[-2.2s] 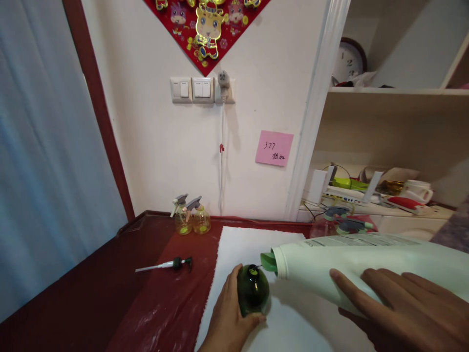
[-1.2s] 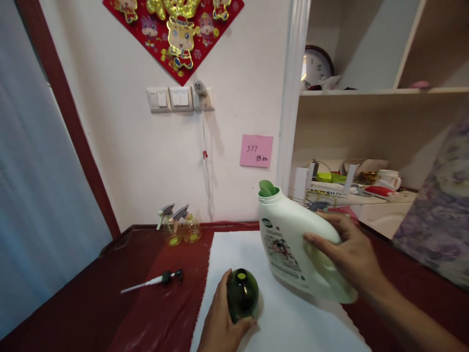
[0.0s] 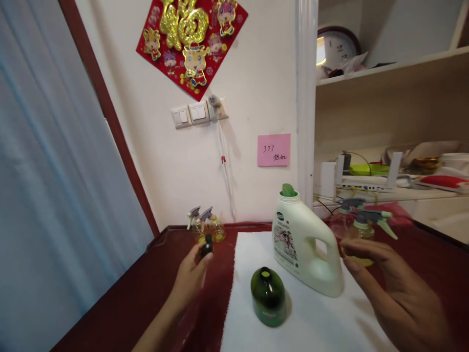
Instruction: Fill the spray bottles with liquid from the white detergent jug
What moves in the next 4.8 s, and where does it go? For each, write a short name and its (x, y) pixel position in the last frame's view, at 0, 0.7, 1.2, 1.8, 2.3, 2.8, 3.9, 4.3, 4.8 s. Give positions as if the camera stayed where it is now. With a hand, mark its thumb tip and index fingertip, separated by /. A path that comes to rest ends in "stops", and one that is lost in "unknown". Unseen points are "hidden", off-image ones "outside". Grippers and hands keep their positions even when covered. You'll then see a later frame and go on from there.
black pump head with white tube: (207, 247) (258, 245) (266, 264) (267, 268) (262, 267) (259, 259) stops
left hand: (209, 251)/(210, 244) (267, 248)/(263, 240) (273, 271)/(270, 260) (284, 306)/(268, 263) (284, 306)/(269, 267) (271, 277)/(265, 273) (274, 270)/(267, 262) (277, 274)/(266, 259) (276, 272)/(269, 263)
right hand: (348, 259)/(345, 248) (354, 274)/(347, 261) (293, 270)/(279, 249) (278, 274)/(258, 275) (267, 279)/(268, 272) (248, 264)/(266, 259) (257, 262)/(259, 264) stops

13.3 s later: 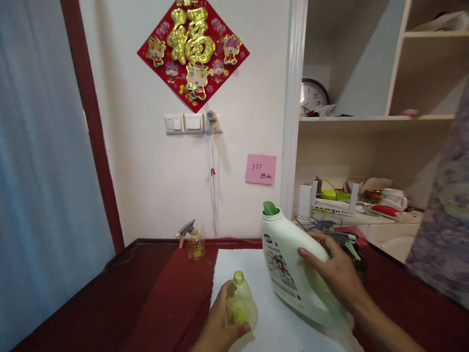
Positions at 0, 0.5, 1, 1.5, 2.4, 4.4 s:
white detergent jug with green spout: (302, 272) (330, 298) (331, 280) (329, 277) (327, 268) (330, 267)
right hand: (301, 246)/(306, 237) (324, 304)/(313, 265) (312, 296)/(302, 265) (302, 295)/(293, 267) (301, 293)/(289, 267) (313, 289)/(294, 268)

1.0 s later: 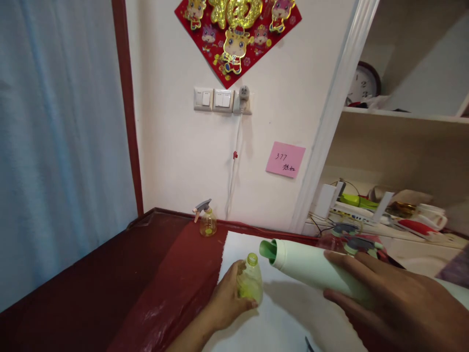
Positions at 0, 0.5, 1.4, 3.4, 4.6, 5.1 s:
white detergent jug with green spout: (352, 279) (351, 274) (348, 265) (355, 264) (361, 263) (363, 263)
right hand: (334, 288)/(326, 257) (328, 284)/(318, 257) (325, 282)/(312, 256) (345, 281)/(321, 258) (345, 283)/(323, 256) (351, 280)/(324, 255)

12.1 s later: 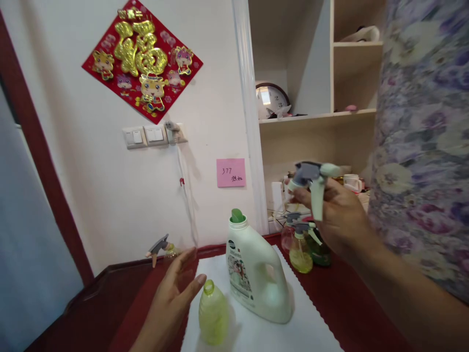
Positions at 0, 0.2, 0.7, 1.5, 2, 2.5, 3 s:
grey and pale green trigger spray head: (311, 178) (286, 171) (231, 227) (212, 283) (208, 286) (203, 288) (204, 274)
left hand: (202, 268)/(194, 249) (195, 274)/(189, 254) (203, 315)/(199, 284) (199, 294)/(204, 276) (211, 302)/(212, 281) (211, 308)/(211, 289) (216, 301)/(210, 283)
right hand: (291, 191)/(292, 184) (270, 187)/(273, 180) (218, 237)/(222, 231) (202, 291)/(204, 280) (209, 292)/(209, 286) (208, 285)/(200, 290) (207, 280)/(208, 282)

